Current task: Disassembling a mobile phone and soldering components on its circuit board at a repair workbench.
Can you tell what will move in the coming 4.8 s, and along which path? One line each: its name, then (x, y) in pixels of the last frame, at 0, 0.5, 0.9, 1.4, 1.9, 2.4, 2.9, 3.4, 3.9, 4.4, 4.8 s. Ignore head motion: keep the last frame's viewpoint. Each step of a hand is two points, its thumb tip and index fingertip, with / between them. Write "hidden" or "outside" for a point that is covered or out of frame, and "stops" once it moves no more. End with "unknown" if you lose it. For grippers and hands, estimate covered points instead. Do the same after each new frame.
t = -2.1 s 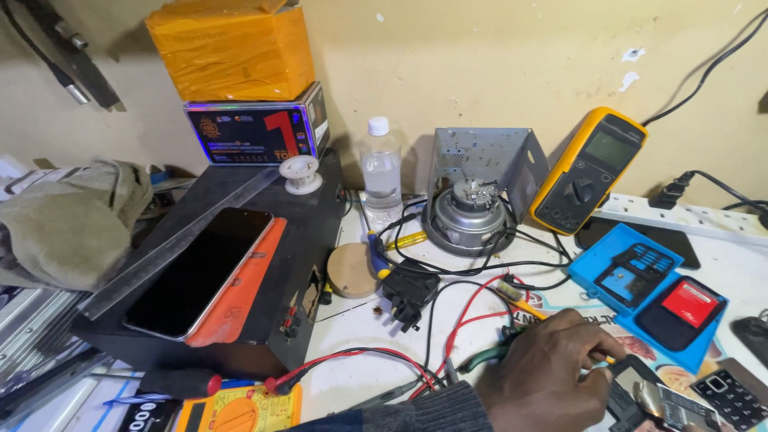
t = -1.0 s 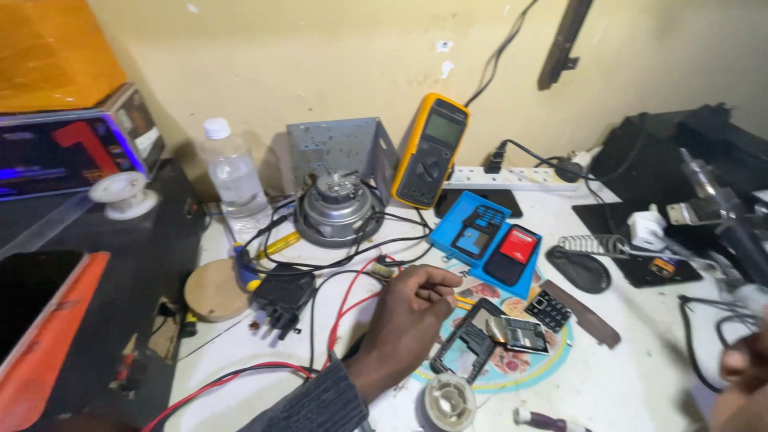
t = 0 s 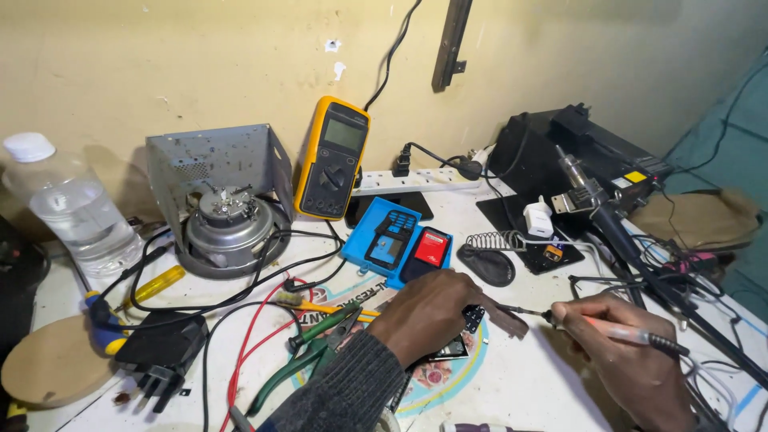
soldering iron with translucent handle: (594, 325) (624, 311) (620, 304) (567, 301) (507, 311) (468, 306) (425, 301) (455, 297) (486, 267) (493, 273) (490, 276)
white solder wire spool: (386, 425) (386, 425) (386, 425) (386, 425) (376, 428) (324, 339) (332, 343) (311, 335) (344, 364) (349, 385) (364, 395)
phone circuit board: (449, 348) (449, 348) (449, 348) (449, 348) (449, 348) (442, 343) (411, 332) (408, 319) stops
black phone housing frame: (389, 369) (389, 369) (389, 369) (389, 369) (389, 369) (387, 367) (386, 369) (386, 366) (393, 362) (393, 362) (398, 354)
left hand: (432, 310)/(515, 320) (429, 312)/(514, 323) (435, 291)/(471, 278) (362, 365)/(367, 359) (373, 409)/(409, 396) (359, 325)/(349, 343) (376, 353)/(362, 358) (352, 323)/(346, 318) (367, 349)/(371, 356) (371, 365)/(374, 372) (382, 382)/(379, 391)
right hand: (561, 316)/(562, 315) (575, 286)/(585, 322) (608, 283)/(598, 294) (553, 264)/(533, 282) (478, 319)/(462, 305) (439, 358)/(434, 316) (450, 340)/(387, 315) (429, 319)/(416, 297) (488, 266)/(461, 242) (496, 257)/(481, 270) (481, 267)/(477, 275)

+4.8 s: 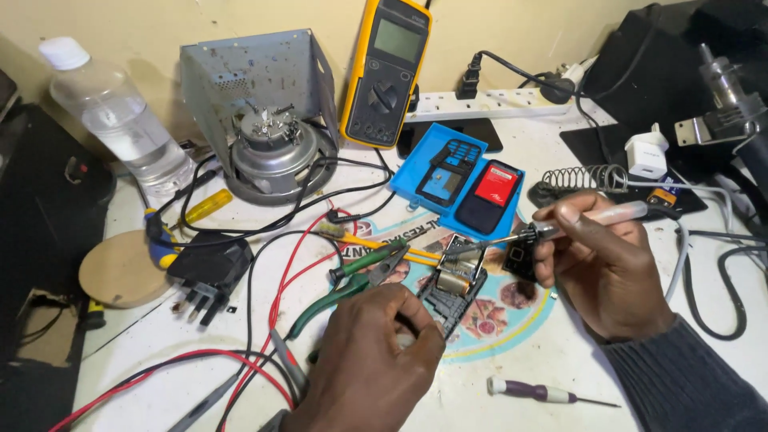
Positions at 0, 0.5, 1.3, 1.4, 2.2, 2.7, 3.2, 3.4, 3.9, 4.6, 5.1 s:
soldering iron with translucent handle: (574, 222) (596, 227) (587, 229) (589, 227) (580, 229) stops
white solder wire spool: (406, 340) (406, 323) stops
phone circuit board: (461, 260) (489, 263) (499, 257) stops
black phone housing frame: (446, 302) (448, 282) (455, 278) stops
left hand: (426, 331)/(421, 339) (402, 263)/(409, 263) (431, 261)/(439, 261) (435, 262)/(441, 264) (433, 265)/(440, 270) (435, 263)/(438, 270) (433, 259)/(439, 267) (429, 263)/(438, 265) (434, 260)/(440, 266) (435, 260)/(441, 268) (432, 270)/(442, 273)
right hand: (563, 210)/(556, 219) (580, 212)/(576, 226) (565, 217)/(572, 231) (565, 215)/(572, 227) (562, 213)/(571, 229) (563, 211)/(570, 227) (562, 211)/(569, 229) (568, 211)/(575, 225) (562, 211)/(568, 232) (562, 210)/(570, 227) (563, 214)/(574, 232)

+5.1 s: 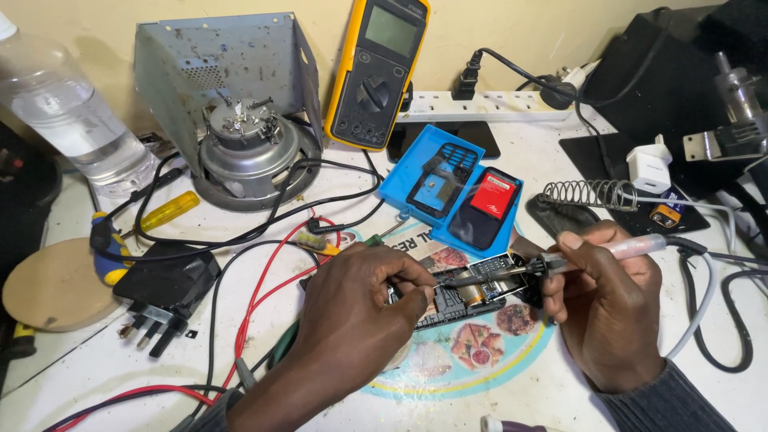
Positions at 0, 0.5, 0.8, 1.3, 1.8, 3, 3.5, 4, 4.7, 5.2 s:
soldering iron with translucent handle: (588, 256) (585, 256) (592, 254) (679, 316) (637, 301) (639, 267) (625, 288) (623, 287) (624, 283) (620, 277)
white solder wire spool: (397, 355) (397, 355) (389, 359) (377, 363) (369, 395) stops
left hand: (423, 294)/(433, 296) (424, 294)/(435, 299) (423, 293)/(436, 295) (404, 275)/(414, 279) (413, 295)/(370, 331) (463, 276)/(454, 278) (448, 264)/(453, 283) (458, 272)/(455, 280) (457, 272)/(452, 280) (471, 261)/(467, 268)
right hand: (568, 235)/(580, 255) (563, 237)/(574, 257) (575, 233)/(583, 253) (668, 317)/(624, 314) (605, 287)/(602, 299) (618, 255)/(612, 256) (591, 281)/(589, 265) (586, 278)/(590, 265) (589, 271)/(594, 261) (592, 266)/(582, 246)

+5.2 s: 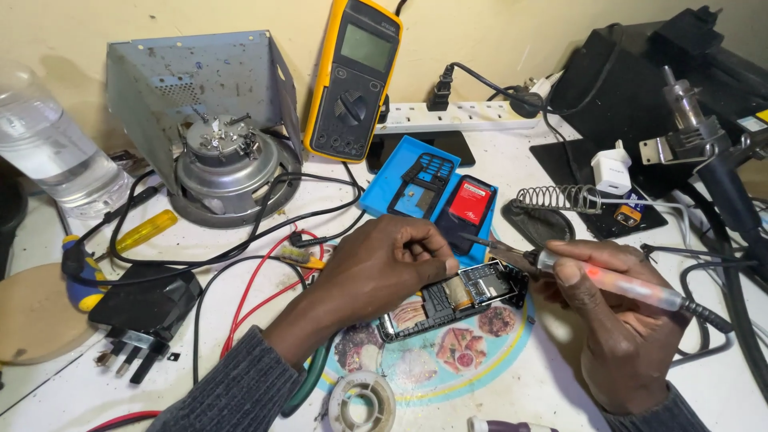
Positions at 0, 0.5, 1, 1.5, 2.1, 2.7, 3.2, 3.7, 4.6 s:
soldering iron with translucent handle: (590, 275) (555, 274) (523, 279) (525, 276) (539, 282) (513, 291) (519, 277) (511, 286) (526, 278)
phone circuit board: (485, 284) (487, 286) (483, 293) (482, 294) (475, 288) (474, 283) (471, 288) stops
black phone housing frame: (432, 308) (432, 308) (432, 313) (435, 318) (434, 329) (424, 337) (425, 336) (430, 337) (429, 344)
left hand: (454, 266)/(451, 273) (444, 283)/(440, 285) (448, 281)/(450, 280) (450, 281)/(453, 288) (446, 290)/(449, 294) (443, 294)/(445, 295) (444, 292)/(447, 294) (450, 294)/(444, 292) (433, 294)/(442, 305)
right hand: (565, 265)/(555, 248) (502, 313)/(516, 251) (494, 288)/(482, 269) (500, 289)/(488, 268) (496, 292)/(501, 262) (467, 299)/(476, 271) (475, 296)/(486, 262) (468, 289)/(474, 271) (469, 320)/(494, 256)

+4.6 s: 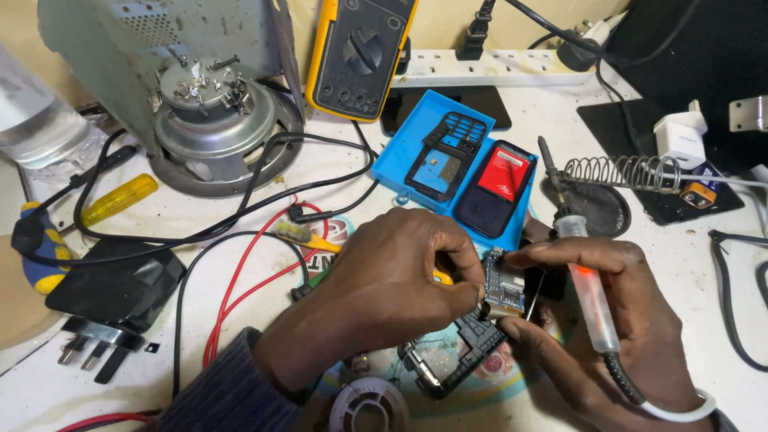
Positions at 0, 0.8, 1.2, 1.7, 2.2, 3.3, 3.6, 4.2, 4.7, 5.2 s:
soldering iron with translucent handle: (586, 278) (581, 271) (581, 273) (581, 275) (652, 253) (646, 274) (683, 253) (684, 253) (732, 251) outside
black phone housing frame: (454, 353) (461, 361) (464, 367) stops
left hand: (461, 291)/(472, 305) (469, 301)/(473, 312) (469, 307)/(471, 316) (472, 307)/(457, 320) (463, 312)/(454, 323) (457, 319)/(450, 332) (462, 303)/(463, 323) outside/(405, 379) (437, 297)/(440, 286) (555, 260)/(545, 253)
right hand: (505, 325)/(542, 248) (512, 312)/(543, 247) (510, 312)/(544, 249) (509, 311)/(541, 246) (635, 271)/(627, 191) (680, 235)/(637, 261) (715, 218)/(659, 239) (685, 219)/(653, 246) (722, 217)/(730, 240) (750, 233)/outside

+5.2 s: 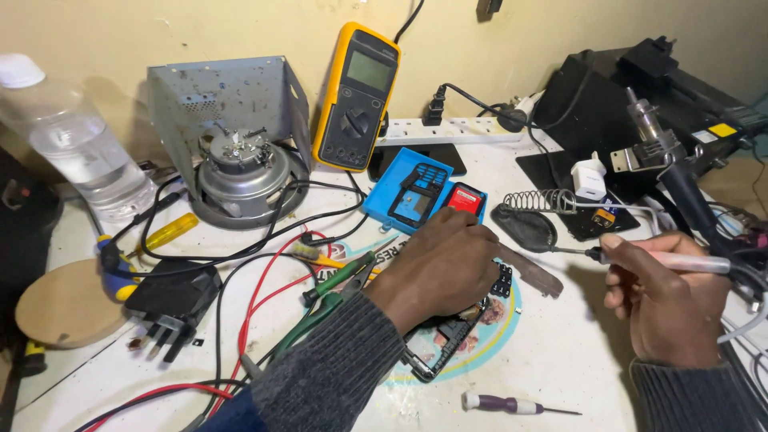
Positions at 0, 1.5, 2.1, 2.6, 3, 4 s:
soldering iron with translucent handle: (642, 258) (608, 279) (595, 279) (590, 195) (553, 232) (515, 252)
white solder wire spool: hidden (374, 371) (341, 304) (391, 249) (406, 267) (409, 276)
left hand: (492, 263)/(489, 262) (368, 407)/(372, 354) (353, 338)/(387, 289) (439, 248)/(450, 238) (442, 272)/(444, 278) (441, 285)/(437, 292)
right hand: (605, 236)/(639, 261) (566, 252)/(581, 273) (558, 254)/(567, 272) (568, 177)/(562, 168) (512, 253)/(508, 214) (477, 300)/(474, 236)

